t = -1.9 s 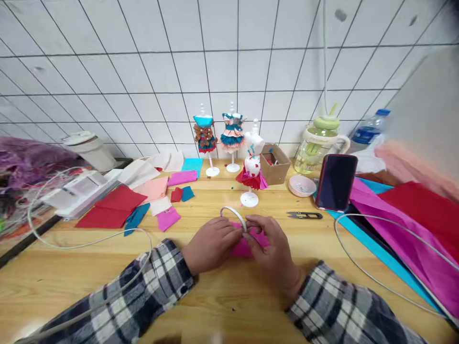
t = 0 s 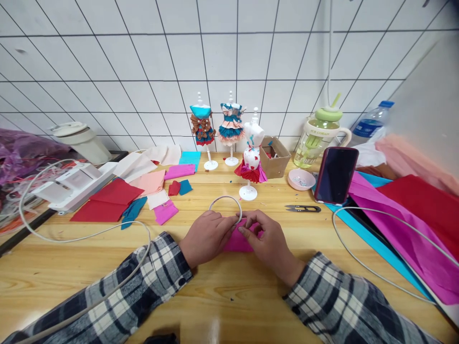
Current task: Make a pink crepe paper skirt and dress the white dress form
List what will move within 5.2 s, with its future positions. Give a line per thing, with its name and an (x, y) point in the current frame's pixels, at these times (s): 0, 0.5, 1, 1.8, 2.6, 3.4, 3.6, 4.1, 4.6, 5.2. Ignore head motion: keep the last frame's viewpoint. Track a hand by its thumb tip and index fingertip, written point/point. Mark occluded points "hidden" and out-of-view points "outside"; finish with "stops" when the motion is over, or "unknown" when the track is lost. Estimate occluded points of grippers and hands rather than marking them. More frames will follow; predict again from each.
thin white tape roll: (225, 212) (224, 212) (227, 215) (203, 200) (199, 203) stops
short white tape strip: hidden hidden hidden (252, 227) (237, 233) (239, 219) (239, 220) (238, 232) (233, 230) (235, 228)
left hand: (234, 229)/(237, 223) (234, 228)/(234, 224) (234, 231)/(239, 226) (203, 199)/(206, 208) (239, 237)/(239, 235) (234, 234)/(244, 225) (237, 237)/(247, 226) (235, 234)/(241, 232) (230, 230)/(236, 232) (226, 232)/(240, 233)
right hand: (242, 229)/(245, 230) (241, 229)/(239, 211) (241, 226)/(244, 223) (252, 226)/(249, 229) (242, 231)/(243, 234) (244, 229)/(239, 224) (244, 227)/(242, 226) (242, 233)/(238, 233) (240, 234)/(233, 230) (240, 233)/(236, 228)

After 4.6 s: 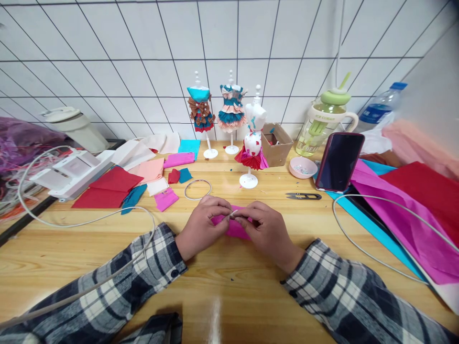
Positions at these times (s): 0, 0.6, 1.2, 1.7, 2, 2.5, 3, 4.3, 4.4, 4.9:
left hand: (229, 215)/(235, 217) (225, 218)/(239, 218) (235, 224)/(242, 221) (231, 221)/(241, 218) (231, 222)/(242, 215) (236, 221)/(239, 220) (228, 216)/(234, 218) stops
right hand: (239, 219)/(232, 215) (239, 218)/(235, 213) (242, 219)/(244, 222) (242, 214)/(239, 209) (243, 217)/(237, 214) (242, 216)/(238, 216) (236, 220)/(231, 217) (237, 223)/(231, 221) (237, 223)/(231, 220) (239, 220)/(237, 220)

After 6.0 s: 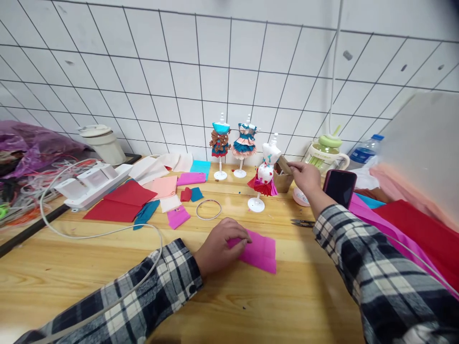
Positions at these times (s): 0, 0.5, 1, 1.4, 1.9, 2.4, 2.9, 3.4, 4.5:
pink crepe paper piece: (253, 249) (253, 249) (253, 249) (251, 247) (257, 242) (249, 236) stops
left hand: (244, 240)/(251, 244) (246, 240)/(248, 245) (250, 241)/(252, 246) (235, 240)/(241, 221) (233, 248)/(233, 250) (229, 256)/(232, 255) (232, 263)/(235, 255) (234, 267)/(240, 261) (231, 258)/(235, 259)
right hand: (292, 166)/(287, 163) (254, 238)/(250, 230) (253, 240)/(250, 240) (257, 234)/(254, 236) (258, 239)/(251, 232) (258, 254)/(242, 240) (251, 264)/(244, 260) (250, 262)/(244, 259) (246, 265)/(240, 263)

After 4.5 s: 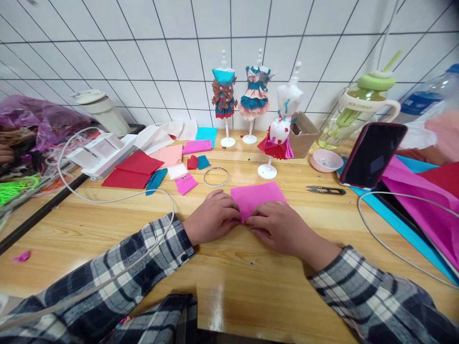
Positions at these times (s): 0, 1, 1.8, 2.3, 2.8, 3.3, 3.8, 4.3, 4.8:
pink crepe paper piece: (257, 203) (262, 204) (265, 207) (263, 206) (269, 207) (270, 207) (271, 207) (272, 207) (267, 199)
left hand: (238, 221)/(241, 222) (240, 217)/(242, 216) (241, 215)/(238, 214) (239, 210)/(237, 211) (246, 202)/(242, 205) (247, 202)/(244, 198) (262, 253)/(262, 213) (264, 257)/(267, 218) (262, 256)/(266, 214)
right hand: (253, 228)/(247, 226) (255, 223)/(248, 215) (251, 219)/(247, 217) (270, 219)/(270, 215) (280, 219)/(278, 221) (279, 218)/(286, 225) (279, 217)/(287, 225) (290, 224)/(300, 224) (285, 207)/(297, 212)

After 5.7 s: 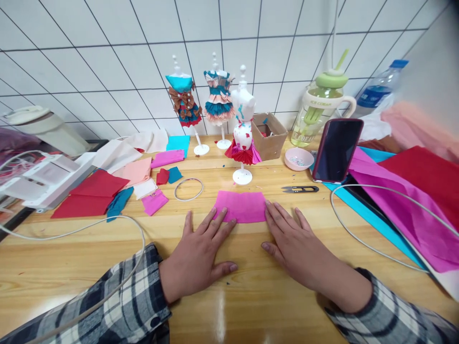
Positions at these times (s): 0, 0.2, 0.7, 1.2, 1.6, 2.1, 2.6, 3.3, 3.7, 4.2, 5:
thin white tape roll: (189, 189) (189, 189) (190, 192) (197, 189) (202, 197) (197, 191) (205, 214) (216, 222) (214, 221) (216, 227) (208, 223)
pink crepe paper piece: (240, 206) (240, 205) (234, 209) (231, 216) (233, 215) (230, 216) (224, 222) stops
left hand: (236, 266)/(238, 222) (236, 260)/(238, 219) (189, 201)/(186, 201) (213, 207)/(221, 196) (221, 229)/(225, 213) (202, 207)/(210, 189) (217, 233)/(211, 203) (216, 243)/(217, 211) (219, 242)/(225, 239) (224, 253)/(230, 243) (222, 239)/(227, 230)
right hand: (266, 239)/(261, 211) (266, 230)/(264, 204) (251, 226)/(250, 215) (251, 224)/(248, 219) (251, 234)/(241, 217) (250, 234)/(241, 219) (227, 228)/(229, 197) (233, 240)/(232, 225) (230, 243)/(230, 228) (230, 242)/(231, 217) (231, 233)/(226, 225)

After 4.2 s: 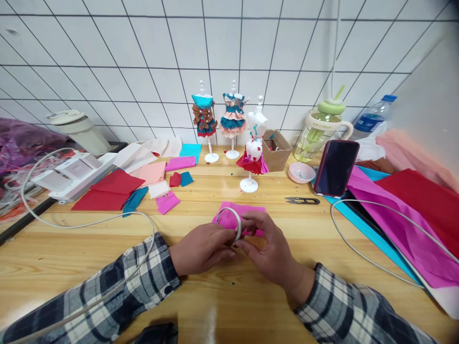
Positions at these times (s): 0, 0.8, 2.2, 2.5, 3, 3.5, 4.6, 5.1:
thin white tape roll: (228, 226) (221, 222) (197, 195) stops
short white tape strip: hidden hidden (251, 220) (242, 229) (238, 236) (237, 230) (237, 233) (232, 229)
left hand: (233, 251)/(238, 243) (230, 239)/(235, 232) (205, 201)/(210, 195) (212, 206)/(218, 203) (238, 244)/(238, 239) (236, 236)/(240, 237) (236, 238)/(240, 238) (224, 231)/(233, 236)
right hand: (240, 241)/(242, 218) (240, 234)/(236, 225) (255, 221)/(256, 224) (246, 230)/(248, 232) (243, 234)/(244, 235) (246, 231)/(249, 216) (242, 235)/(238, 237) (238, 239)/(229, 233)

